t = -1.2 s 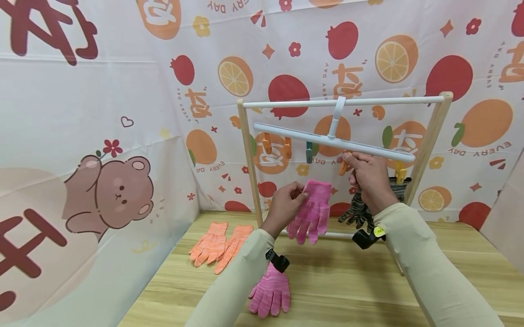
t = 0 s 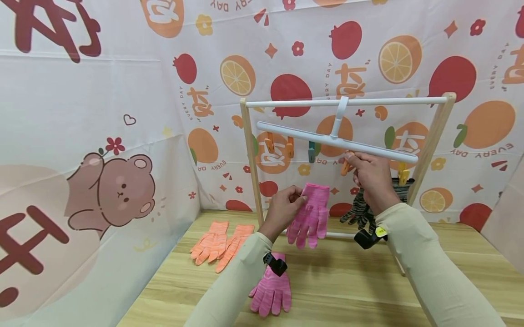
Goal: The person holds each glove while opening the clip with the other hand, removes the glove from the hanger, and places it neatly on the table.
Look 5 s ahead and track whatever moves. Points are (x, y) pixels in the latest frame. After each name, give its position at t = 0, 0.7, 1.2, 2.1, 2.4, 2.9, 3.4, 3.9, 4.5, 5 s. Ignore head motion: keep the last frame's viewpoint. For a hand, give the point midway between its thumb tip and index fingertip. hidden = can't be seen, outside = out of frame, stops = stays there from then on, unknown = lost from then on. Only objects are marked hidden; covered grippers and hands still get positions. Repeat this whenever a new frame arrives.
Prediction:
pink glove: (311, 215) (311, 219) (308, 223) (307, 226) (307, 229) (308, 236) (307, 242) (307, 249) (307, 255) (307, 260)
left hand: (294, 198) (295, 201) (292, 206) (288, 211) (288, 213) (289, 219) (287, 225) (288, 231) (289, 237) (287, 243)

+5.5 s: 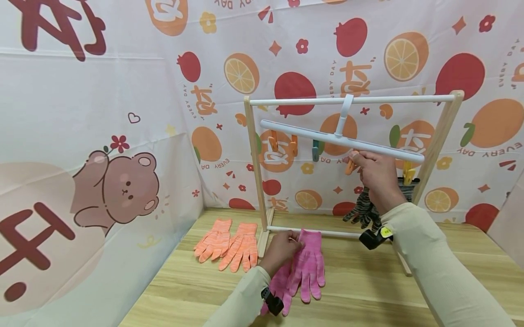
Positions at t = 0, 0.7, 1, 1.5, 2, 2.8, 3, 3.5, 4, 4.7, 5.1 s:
pink glove: (309, 264) (309, 269) (310, 274) (311, 278) (311, 280) stops
left hand: (289, 246) (288, 251) (289, 255) (288, 260) (286, 260) (290, 243) (291, 241) (301, 232) (313, 222) (328, 211) (338, 200)
right hand: (338, 152) (338, 152) (338, 153) (339, 152) (339, 152) (335, 153) (333, 154) (333, 154) (341, 153) (368, 148) (372, 154)

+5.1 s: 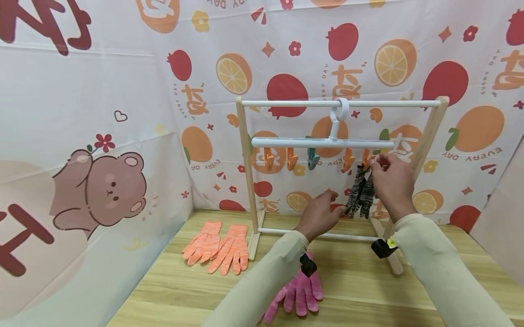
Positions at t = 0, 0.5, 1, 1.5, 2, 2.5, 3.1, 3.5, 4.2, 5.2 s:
gray striped glove: (356, 192) (356, 192) (356, 192) (346, 193) (350, 199) (349, 203) (353, 205) (353, 205) (344, 210) (340, 219)
left hand: (329, 202) (332, 195) (331, 193) (331, 186) (333, 186) (333, 186) (338, 186) (337, 188) (327, 194) (324, 202)
right hand: (363, 157) (356, 157) (351, 150) (346, 156) (347, 158) stops

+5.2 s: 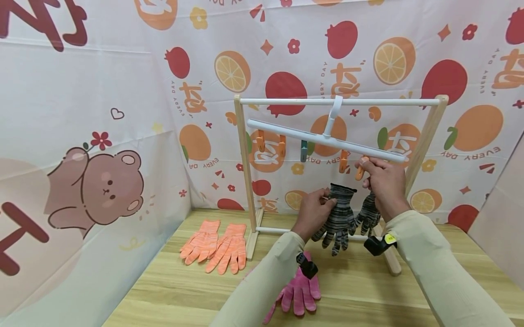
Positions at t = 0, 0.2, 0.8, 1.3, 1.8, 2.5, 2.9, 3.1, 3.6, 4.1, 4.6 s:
gray striped glove: (338, 218) (338, 221) (340, 228) (340, 235) (340, 241) (342, 247) (342, 253) (341, 255) (339, 258) (338, 263) (338, 267)
left hand: (322, 201) (322, 203) (324, 210) (323, 216) (322, 222) (324, 226) (325, 232) (325, 234) (322, 239) (321, 243) (318, 247)

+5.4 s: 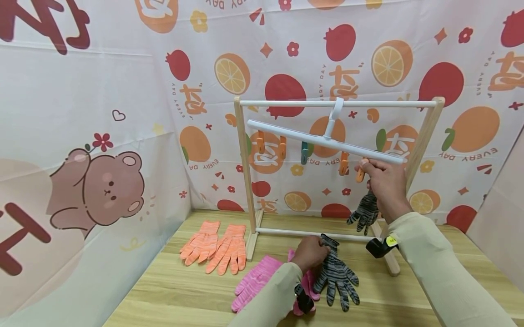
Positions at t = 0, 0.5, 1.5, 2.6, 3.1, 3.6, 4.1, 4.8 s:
gray striped glove: (366, 211) (366, 211) (366, 211) (366, 211) (366, 211) (366, 211) (376, 204) (382, 205)
left hand: (311, 252) (309, 254) (315, 230) (333, 217) (334, 214) (347, 201) (354, 192) (359, 193)
right hand: (349, 159) (346, 161) (354, 156) (389, 155) (384, 165) (381, 167) (376, 165) (372, 169)

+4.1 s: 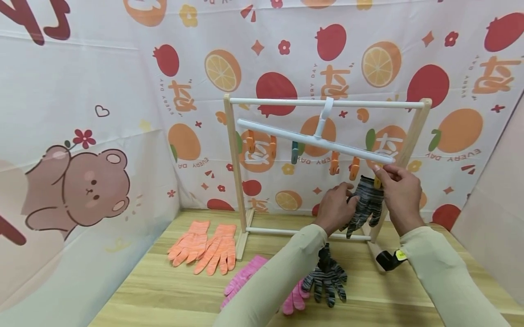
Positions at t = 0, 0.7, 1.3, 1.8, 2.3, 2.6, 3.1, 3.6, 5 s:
gray striped glove: (366, 204) (372, 205) (373, 208) (371, 208) (369, 210) (366, 213) (356, 214) (348, 215) (341, 216)
left hand: (344, 191) (349, 192) (346, 193) (347, 194) (344, 196) (341, 198) (333, 198) (328, 198) (318, 199)

